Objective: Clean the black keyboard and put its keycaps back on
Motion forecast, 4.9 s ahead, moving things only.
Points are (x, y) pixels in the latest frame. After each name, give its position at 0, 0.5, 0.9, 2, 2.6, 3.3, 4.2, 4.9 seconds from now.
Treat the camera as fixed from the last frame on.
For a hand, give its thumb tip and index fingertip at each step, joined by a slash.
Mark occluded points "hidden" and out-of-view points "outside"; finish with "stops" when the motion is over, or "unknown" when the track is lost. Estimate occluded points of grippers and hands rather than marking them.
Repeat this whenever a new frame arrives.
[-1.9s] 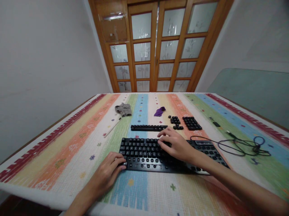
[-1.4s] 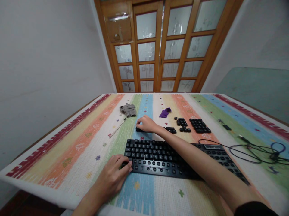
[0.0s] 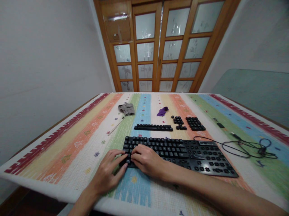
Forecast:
black keycap: (138, 125) (138, 125) (138, 125) (135, 123) (136, 150) (136, 159) hidden hidden
left hand: (124, 163)/(129, 157) (126, 162)/(131, 155) (127, 165)/(133, 154) (128, 169)/(134, 155) (130, 165)/(132, 150) (132, 160)/(134, 150) (135, 163)/(142, 157) (136, 168)/(142, 154)
right hand: (132, 160)/(132, 162) (131, 161)/(133, 162) (133, 162)/(134, 162) (137, 124)/(135, 124) (139, 153)/(136, 151) (138, 160)/(136, 162) (138, 162)/(140, 163) (141, 125)/(141, 127)

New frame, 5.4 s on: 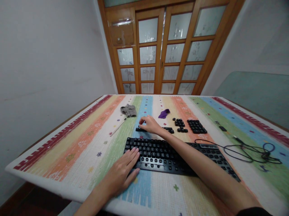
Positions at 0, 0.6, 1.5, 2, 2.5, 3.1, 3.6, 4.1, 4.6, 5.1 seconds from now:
black keycap: (140, 125) (142, 159) hidden hidden hidden hidden hidden hidden hidden hidden
black keycap: (145, 127) (145, 127) (145, 127) (145, 126) (145, 129) (145, 158) (146, 158) hidden hidden hidden
left hand: (137, 169)/(143, 153) (138, 169)/(142, 152) (141, 167)/(146, 156) (146, 172)/(145, 151) (144, 170)/(146, 152) (143, 168)/(147, 155) (142, 165)/(147, 155) (145, 165)/(150, 156) (147, 170)/(149, 154) (148, 171)/(149, 154)
right hand: (140, 126)/(140, 126) (143, 159)/(141, 161) (142, 153)/(144, 156) (145, 127)/(144, 127) (145, 131)/(144, 129) (147, 161)/(144, 162) (148, 161)/(146, 163) (148, 172)/(150, 172) (149, 132)/(149, 135) (149, 126)/(147, 127)

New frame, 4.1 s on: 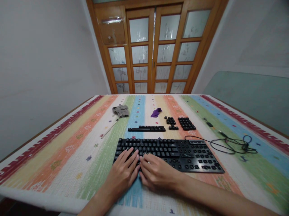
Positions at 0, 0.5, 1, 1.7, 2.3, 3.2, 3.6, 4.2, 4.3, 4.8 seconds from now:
black keycap: (140, 127) (140, 127) (140, 126) (143, 157) (143, 158) hidden hidden hidden hidden hidden
black keycap: (143, 127) (143, 127) (143, 127) (143, 127) (143, 127) (143, 127) (143, 126) (149, 149) (149, 157) (148, 160)
left hand: (137, 166)/(142, 157) (140, 171)/(141, 154) (140, 172)/(141, 155) (137, 166)/(141, 153) (140, 166)/(147, 159) (144, 171)/(147, 154) (147, 176)/(148, 155) (145, 177)/(149, 158) (146, 180)/(149, 159) (145, 177)/(149, 158)
right hand: (139, 173)/(142, 172) (141, 132)/(141, 135) (141, 126)/(140, 127) (145, 158)/(144, 156) (145, 161)/(145, 164) (146, 127)/(145, 129) (144, 126)/(143, 127) (151, 150)/(150, 147) (151, 158)/(150, 156) (150, 160)/(147, 163)

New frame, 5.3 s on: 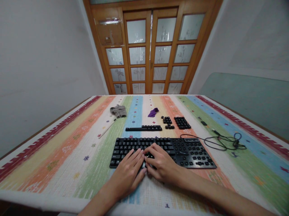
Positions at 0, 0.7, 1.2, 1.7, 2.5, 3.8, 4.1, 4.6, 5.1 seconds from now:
black keycap: (143, 127) (143, 127) (143, 126) (142, 124) (149, 157) (150, 156) hidden hidden hidden
right hand: (147, 163)/(145, 164) (146, 137)/(146, 139) (144, 125)/(143, 127) (143, 124)/(142, 123) (150, 158)/(150, 161) (151, 157)/(152, 162) (151, 159)/(153, 165) (153, 143)/(150, 146) (146, 125)/(145, 125)

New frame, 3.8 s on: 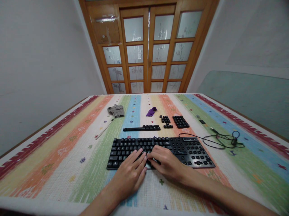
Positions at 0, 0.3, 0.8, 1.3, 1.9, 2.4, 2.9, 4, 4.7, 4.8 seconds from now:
black keycap: (144, 126) (144, 126) (144, 126) (144, 126) (143, 125) (147, 131) (152, 158) stops
left hand: (145, 169)/(150, 159) (146, 170)/(150, 159) (146, 172)/(148, 155) (147, 173)/(148, 156) (149, 173)/(149, 155) (149, 173)/(150, 155) (151, 177)/(149, 157) (152, 172)/(153, 157) stops
right hand: (149, 158)/(150, 162) (149, 160)/(152, 166) (151, 143)/(148, 146) (144, 124)/(143, 125) (144, 125)/(142, 126) (149, 132)/(147, 132) (154, 161)/(152, 163) (154, 160)/(152, 162) stops

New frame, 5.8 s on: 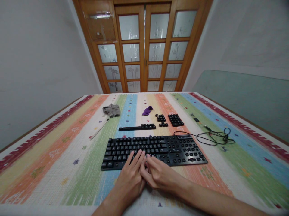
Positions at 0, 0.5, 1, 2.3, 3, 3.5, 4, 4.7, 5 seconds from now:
black keycap: (142, 125) (142, 125) (142, 125) (145, 126) (151, 155) stops
left hand: (147, 173)/(150, 157) (148, 172)/(149, 156) (153, 183)/(149, 156) (151, 181)/(148, 153) (147, 175)/(148, 154) (146, 175)/(146, 152) unknown
right hand: (146, 169)/(141, 165) (150, 143)/(149, 145) (145, 124)/(144, 125) (146, 128)/(145, 128) (153, 157)/(150, 158) stops

